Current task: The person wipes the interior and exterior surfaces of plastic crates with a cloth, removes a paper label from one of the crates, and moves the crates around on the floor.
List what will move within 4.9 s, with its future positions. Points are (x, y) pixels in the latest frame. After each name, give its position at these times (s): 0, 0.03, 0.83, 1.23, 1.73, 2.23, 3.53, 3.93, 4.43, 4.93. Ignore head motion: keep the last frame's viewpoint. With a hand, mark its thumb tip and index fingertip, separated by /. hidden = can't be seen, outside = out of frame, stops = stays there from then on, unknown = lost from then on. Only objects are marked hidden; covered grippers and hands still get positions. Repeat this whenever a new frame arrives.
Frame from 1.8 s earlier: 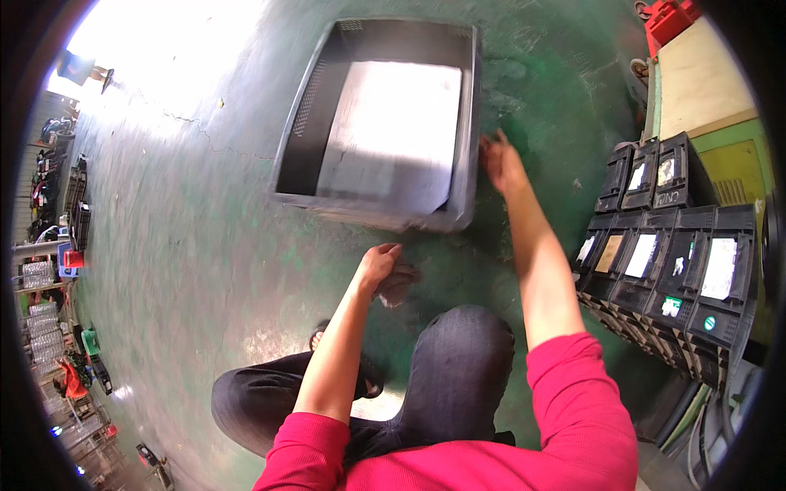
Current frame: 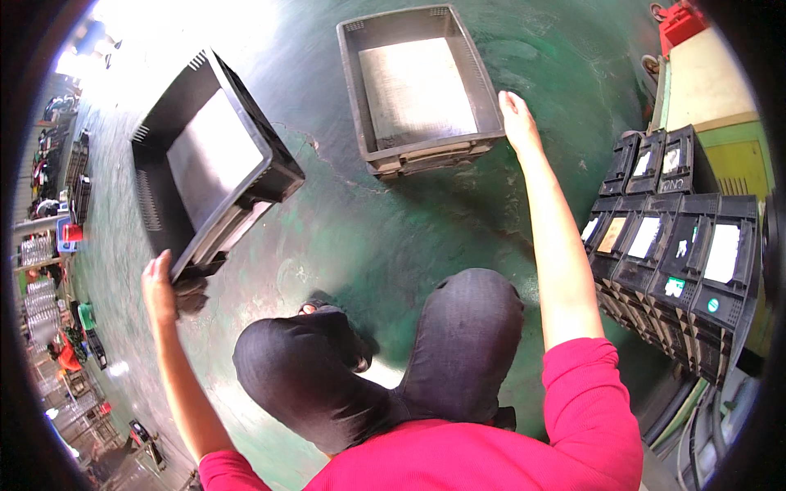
black plastic crate: (211, 166) (217, 171) (258, 188) (248, 196) (245, 189) (248, 184) (286, 201) (292, 190) stops
dusty dark plastic crate: (418, 88) (418, 88) (418, 88) (418, 88) (418, 88) (418, 88) (558, 95) (536, 71) (526, 42) (526, 42)
black plastic crate marked 14x14x5: (430, 164) (430, 164) (430, 164) (430, 164) (430, 164) (430, 164) (430, 164) (430, 164) (408, 107) (466, 99)
gray cloth rag: (190, 296) (200, 295) (279, 275) (249, 284) (252, 279) (255, 272) hidden (236, 336) (300, 238) (400, 101)
white paper label: (246, 225) (252, 224) (318, 208) (282, 191) (270, 191) (324, 145) hidden hidden hidden hidden
white liner sheet: (214, 157) (218, 164) (269, 188) hidden hidden hidden (294, 204) stops
left hand: (163, 254)/(169, 251) (173, 254)/(178, 251) (263, 234)/(262, 244) (214, 238)/(235, 243) (218, 235)/(238, 240) (227, 228)/(245, 234) (256, 274)/(260, 284) (224, 306)/(231, 315) (334, 198)/(329, 184) (467, 84)/(429, 78)
right hand: (500, 93)/(509, 93) (503, 97)/(512, 96) (394, 207)/(393, 202) (304, 174)/(304, 167) (279, 161)/(285, 158) (363, 130)/(370, 121) (591, 141)/(593, 148) (547, 98)/(547, 109) (469, 127)/(478, 115) (530, 83)/(529, 82)

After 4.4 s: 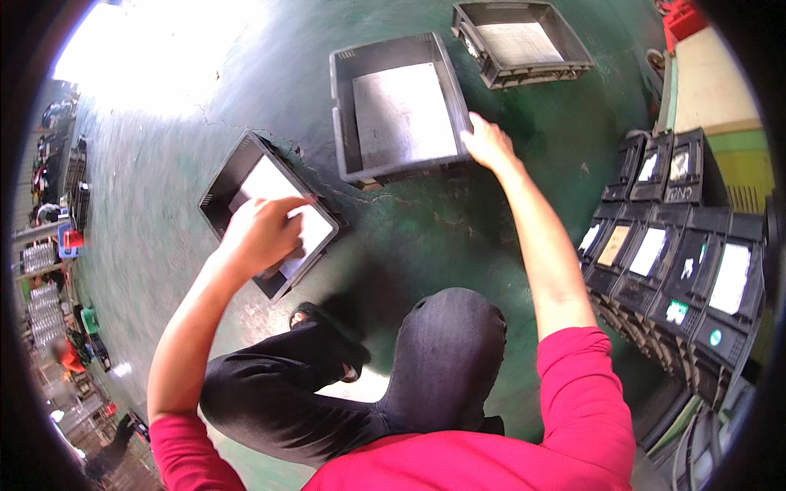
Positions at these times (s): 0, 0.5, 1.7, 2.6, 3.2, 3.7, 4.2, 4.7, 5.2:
black plastic crate marked 14x14x5: (400, 110) (477, 112) (466, 49) (447, 54) (461, 49) (461, 68) (425, 140) stops
gray cloth rag: (280, 258) (386, 108) (303, 41) (322, 43) (336, 46) (336, 50) (346, 170) (427, 254) (444, 254)
white paper label: hidden (449, 119) (454, 67) (455, 78) (469, 72) (487, 93) (536, 195) (479, 198) (482, 206)
left hand: (314, 216)/(311, 200) (460, 88)/(420, 80) (410, 29)/(370, 35) (443, 40)/(391, 36) (457, 37)/(402, 34) (458, 40)/(400, 41) (413, 191)/(386, 172) (447, 180)/(464, 210) (461, 197)/(465, 194)
right hand: (468, 131)/(479, 118) (533, 87)/(531, 84) (412, 61)/(438, 58) (430, 78)/(439, 79) (442, 69)/(453, 72) (495, 107)/(495, 117) (536, 218)/(531, 204) (499, 213)/(484, 198) (491, 230)/(499, 211)

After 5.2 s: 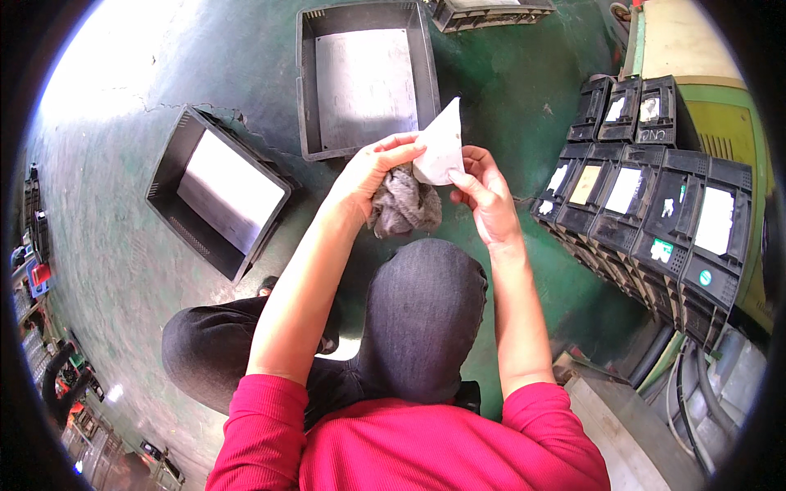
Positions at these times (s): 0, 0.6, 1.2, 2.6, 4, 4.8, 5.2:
gray cloth rag: (404, 204) (398, 201) (400, 203) (424, 213) (396, 198) (347, 214) (400, 192)
left hand: (416, 139)/(420, 137) (422, 157)/(405, 102) (427, 164)/(428, 140) (447, 174)/(439, 123) (423, 150)/(423, 137) (380, 157)/(382, 147) (444, 130)/(440, 135)
right hand: (453, 171)/(459, 151) (461, 175)/(453, 145) (478, 162)/(459, 144) (462, 167)/(468, 137) (460, 147)/(447, 136) (532, 7)/outside (486, 88)/(455, 52)

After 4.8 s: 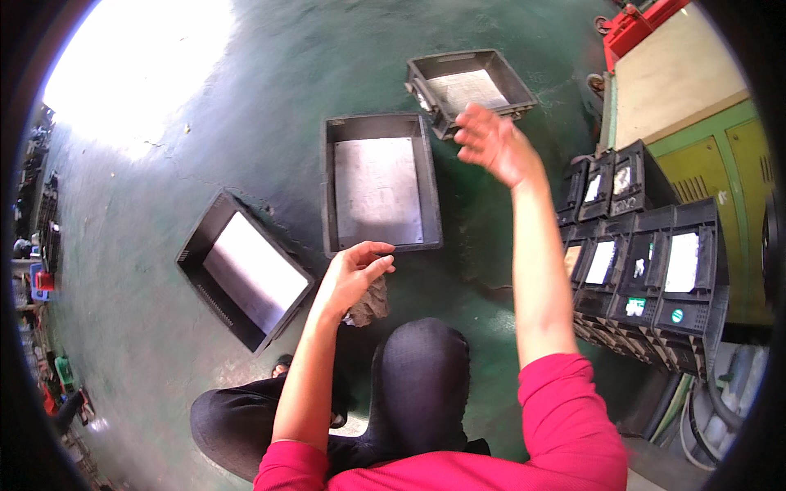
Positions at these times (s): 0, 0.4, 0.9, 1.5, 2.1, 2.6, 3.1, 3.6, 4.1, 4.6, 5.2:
black plastic crate: (246, 270) (246, 270) (246, 270) (253, 269) (377, 274) (415, 273) (415, 273) (415, 273) (415, 273) (416, 272) (464, 230)
black plastic crate marked 14x14x5: (381, 184) (381, 184) (393, 192) (396, 197) (357, 144) (357, 144) (357, 144) (357, 144) (357, 144) (356, 141) (315, 177)
gray cloth rag: (367, 303) (410, 287) (188, 269) (241, 353) (275, 351) (250, 320) (284, 311) (270, 311) (311, 327) (325, 209) (250, 261)
white liner sheet: (254, 270) (254, 270) (254, 270) (258, 268) (376, 279) (408, 273) (406, 274) (460, 132) (352, 151) (348, 140) (318, 183)
left hand: (395, 259)/(396, 250) (442, 239)/(441, 242) (204, 217)/(198, 236) (242, 321)/(240, 319) (282, 332)/(287, 328) (276, 294)/(278, 287) (319, 291)/(317, 281) (294, 279)/(291, 276) (329, 285)/(323, 286) (364, 188)/(357, 181) (246, 230)/(243, 210)
right hand: (509, 124)/(477, 108) (475, 200)/(452, 169) (420, 266)/(412, 255) (439, 250)/(433, 248) (431, 237)/(402, 220) (432, 273)/(439, 244) (438, 264)/(443, 241) (481, 112)/(478, 89) (350, 148)/(350, 117) (446, 341)/(442, 325) (519, 271)/(501, 266)

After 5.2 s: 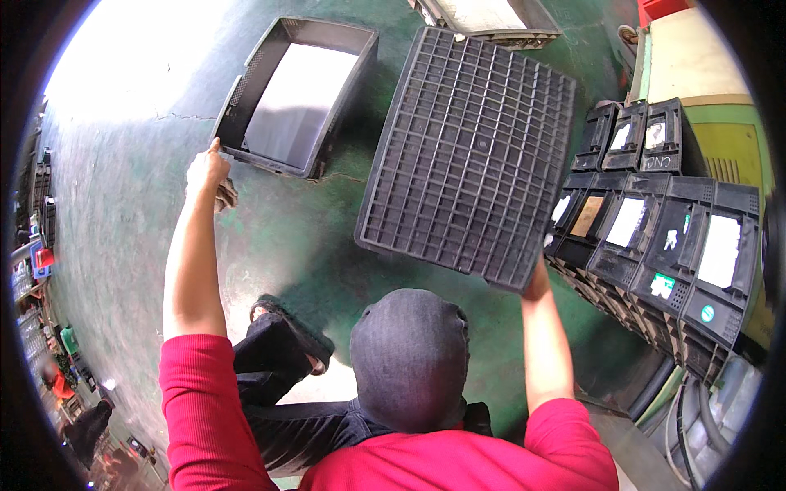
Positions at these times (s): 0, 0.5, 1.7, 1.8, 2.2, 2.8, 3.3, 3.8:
black plastic crate: (467, 160) (459, 161) (397, 252) (397, 252) (430, 186) (433, 193) (433, 183) (437, 184)
gray cloth rag: (225, 194) (203, 175) (448, 194) (454, 172) (458, 185) (484, 207) (461, 177) (391, 162)
left hand: (219, 161)/(217, 139) (213, 134)/(212, 141) (447, 107)/(465, 95) (435, 110)/(449, 99) (373, 162)/(350, 144) (362, 181)/(350, 151) (359, 174)/(349, 148) (365, 175)/(359, 151)
right hand: (530, 214)/(508, 206) (535, 190)/(509, 190) (508, 179)/(506, 159) (521, 177)/(517, 159) (488, 210)/(490, 174) (478, 200)/(481, 193) (457, 178)/(461, 172) (388, 160)/(389, 155)

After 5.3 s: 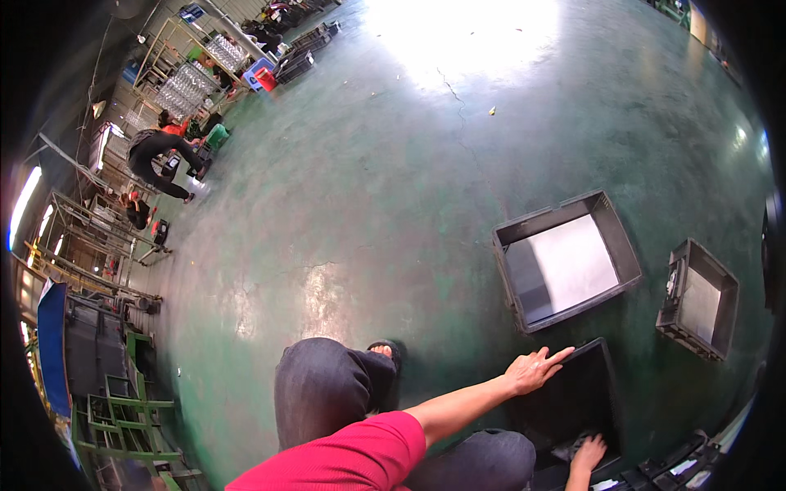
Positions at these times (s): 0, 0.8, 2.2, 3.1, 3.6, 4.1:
black plastic crate: (567, 411) (576, 413) (574, 413) (571, 425) stops
gray cloth rag: (572, 447) (549, 392) (580, 329) (570, 471) (599, 444) (556, 468)
left hand: (559, 368)/(572, 346) (555, 369)/(561, 344) (554, 386)/(554, 358) stops
right hand: (587, 444)/(588, 442) (546, 393)/(549, 388) (585, 332)/(590, 323) (558, 476)/(573, 470) (596, 449)/(603, 444) (550, 473)/(552, 472)

